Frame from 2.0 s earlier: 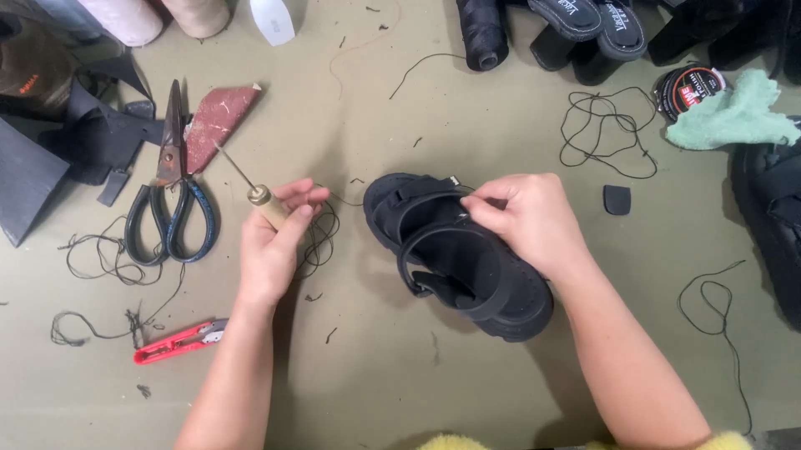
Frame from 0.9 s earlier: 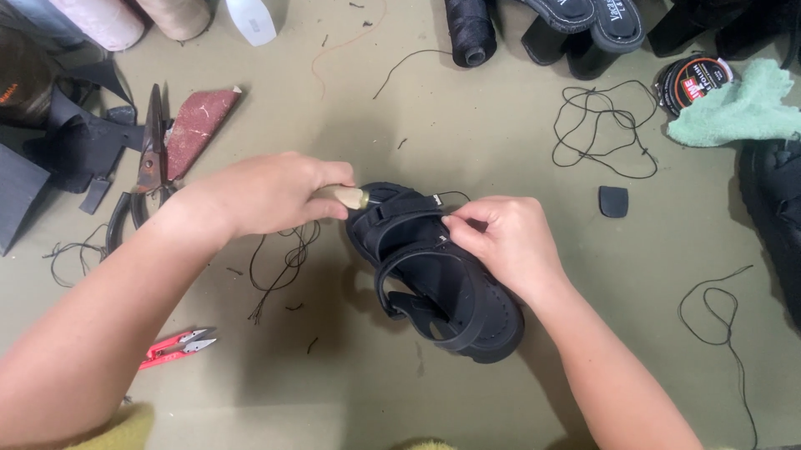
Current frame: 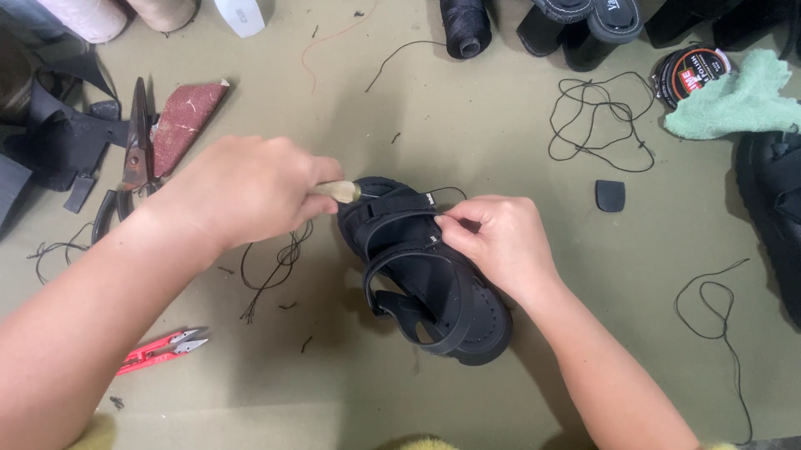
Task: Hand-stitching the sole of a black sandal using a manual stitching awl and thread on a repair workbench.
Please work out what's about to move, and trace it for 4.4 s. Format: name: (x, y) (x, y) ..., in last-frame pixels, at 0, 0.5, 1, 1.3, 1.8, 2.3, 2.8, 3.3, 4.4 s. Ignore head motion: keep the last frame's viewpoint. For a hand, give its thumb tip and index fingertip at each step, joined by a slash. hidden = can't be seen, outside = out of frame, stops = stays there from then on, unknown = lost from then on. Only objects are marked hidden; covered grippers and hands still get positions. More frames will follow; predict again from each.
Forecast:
black strappy sandal: (423, 269) (407, 267) (396, 252) (386, 256) (388, 243) (389, 244) (395, 231) (387, 243) (390, 242)
wooden-handled stitching awl: (340, 191) (355, 207) (358, 232) (363, 229) (363, 232) (363, 244) (366, 240) (366, 241) (381, 230)
left hand: (327, 205)/(331, 188) (339, 216)/(319, 214) (334, 255)/(345, 206) (353, 240)/(357, 206) (358, 236)/(355, 209) (356, 248)/(356, 221) (356, 234)/(358, 220) (359, 245)/(360, 220) (371, 236)/(372, 212)
right hand: (443, 220)/(444, 231) (420, 357)/(442, 230) (411, 327)/(431, 243) (431, 304)/(432, 246) (429, 294)/(420, 254) (430, 290)/(418, 259) (431, 276)/(421, 244) (428, 291)/(413, 257) (430, 288)/(418, 254)

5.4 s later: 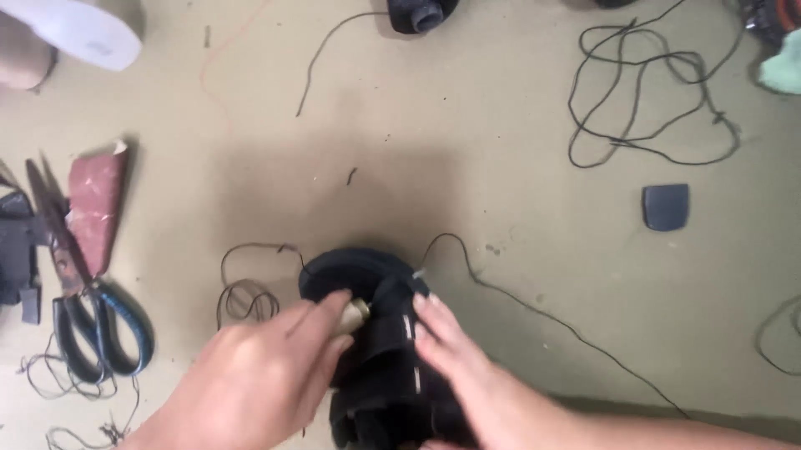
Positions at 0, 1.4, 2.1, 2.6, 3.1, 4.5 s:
black strappy sandal: (379, 350) outside (367, 431) (368, 425) (371, 416) (368, 415)
wooden-handled stitching awl: (353, 314) (282, 431) (281, 399) (282, 392) (288, 384) (288, 384)
black stitching thread: (544, 312) (544, 312) (485, 167) (427, 177) (434, 279) (438, 290)
left hand: (342, 343)/(345, 296) outside/(279, 405) (273, 425)/(276, 373) (278, 416)/(277, 368) (289, 402)/(283, 367) (287, 404)/(283, 367)
right hand: (417, 440)/(411, 330) (340, 438)/(335, 284) (538, 159)/(534, 173) unknown

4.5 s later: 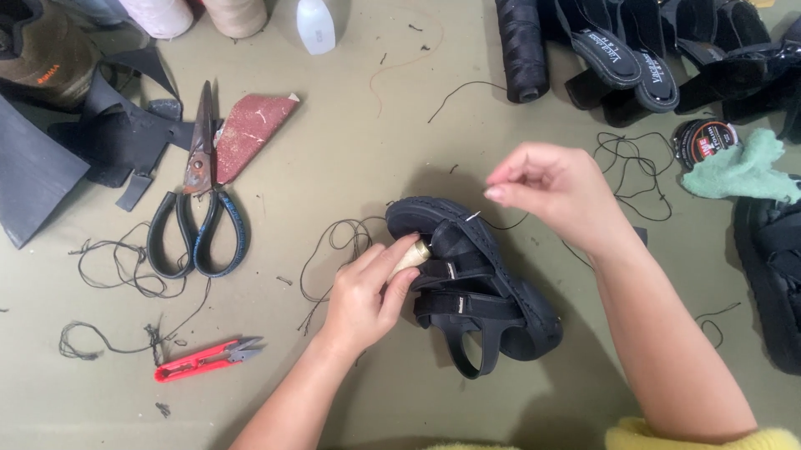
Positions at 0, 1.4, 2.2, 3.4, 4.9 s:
black strappy sandal: (473, 278) (473, 279) (477, 278) (462, 267) (462, 266)
black stitching thread: (511, 225) (522, 232) (646, 322) (615, 298) (613, 290)
left hand: (409, 269)/(414, 241) (409, 269)/(414, 241) (413, 267)/(417, 236) (425, 281)/(411, 257) (418, 261)/(400, 283)
right hand: (492, 192)/(491, 182) (498, 234)/(488, 228) (506, 231)/(488, 225) (474, 236)/(471, 215) (493, 239)/(474, 218)

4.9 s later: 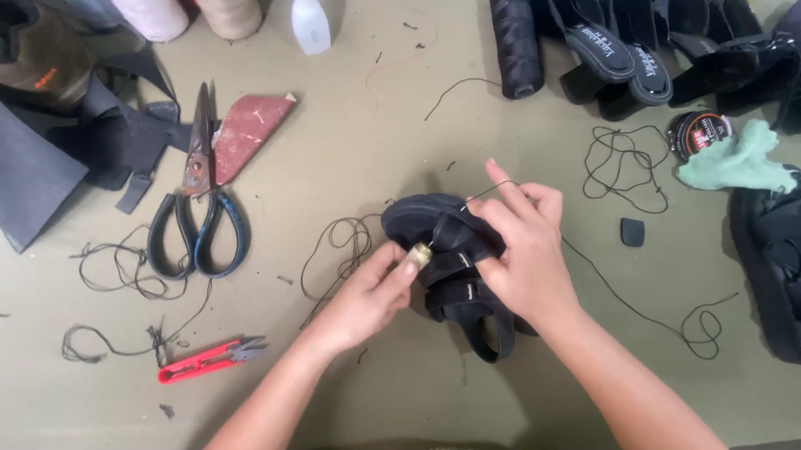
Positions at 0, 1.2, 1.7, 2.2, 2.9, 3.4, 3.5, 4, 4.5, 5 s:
wooden-handled stitching awl: (417, 257) (414, 273) (411, 272) (410, 279) (409, 278) (412, 285) (413, 281) (412, 285) (410, 285) (407, 279)
left hand: (415, 261)/(397, 283) (412, 288)/(403, 304) (416, 294)/(391, 290) (414, 298)/(397, 295) (414, 301)/(394, 292) (396, 282)/(413, 314) (411, 294)/(405, 313) (395, 281)/(415, 315) (414, 303)/(400, 311) (413, 302)/(389, 293)

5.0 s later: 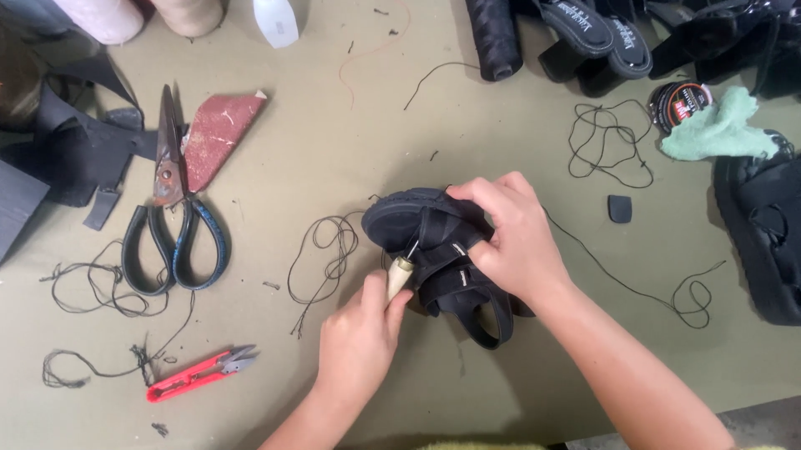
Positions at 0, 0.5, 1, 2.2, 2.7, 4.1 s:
black strappy sandal: (443, 256) (444, 257) (446, 257) (454, 265) (460, 273) (483, 263)
wooden-handled stitching awl: (398, 275) (397, 278) (400, 283) (403, 294) (407, 307) (395, 318)
black stitching thread: (601, 266) (599, 265) (600, 269) (615, 289) (622, 293) (641, 297)
left hand: (405, 298)/(381, 291) (402, 296)/(388, 300) (391, 289)/(400, 312) (394, 304)/(396, 325) (394, 310)/(404, 335) (388, 336)/(371, 346)
right hand: (469, 230)/(452, 205) (476, 235)/(453, 207) (489, 241)/(455, 204) (494, 244)/(476, 213) (510, 252)/(489, 219) (531, 243)/(528, 208)

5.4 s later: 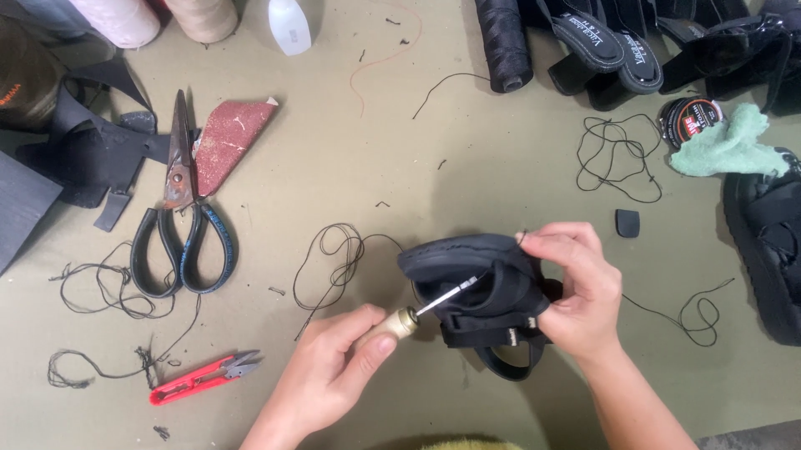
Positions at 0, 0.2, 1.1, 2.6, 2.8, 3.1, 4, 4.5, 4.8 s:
black strappy sandal: (482, 294) (478, 298) (480, 308) (491, 299) (494, 299) (492, 313) (455, 326) (451, 331) (449, 337)
wooden-handled stitching awl: (397, 325) (391, 323) (395, 340) hidden hidden hidden (342, 296) (348, 305) (341, 317)
black stitching thread: (330, 262) (330, 262) (330, 262) hidden (268, 365) (341, 364) (295, 363) (293, 370) (291, 376)
black stitching thread: (651, 311) (651, 311) (649, 314) (676, 324) (682, 331) (700, 343) (666, 323) (642, 327) (541, 304)
left hand: (389, 337)/(381, 349) (382, 335)/(375, 345) (386, 345)/(363, 367) unknown
right hand: (520, 268)/(523, 245) (521, 271)/(517, 249) (517, 278)/(522, 260) (513, 276)/(536, 248) (518, 273)/(542, 244) (509, 287)/(535, 253) (496, 258)/(497, 271) (544, 251)/(538, 257) (517, 260)/(516, 292)

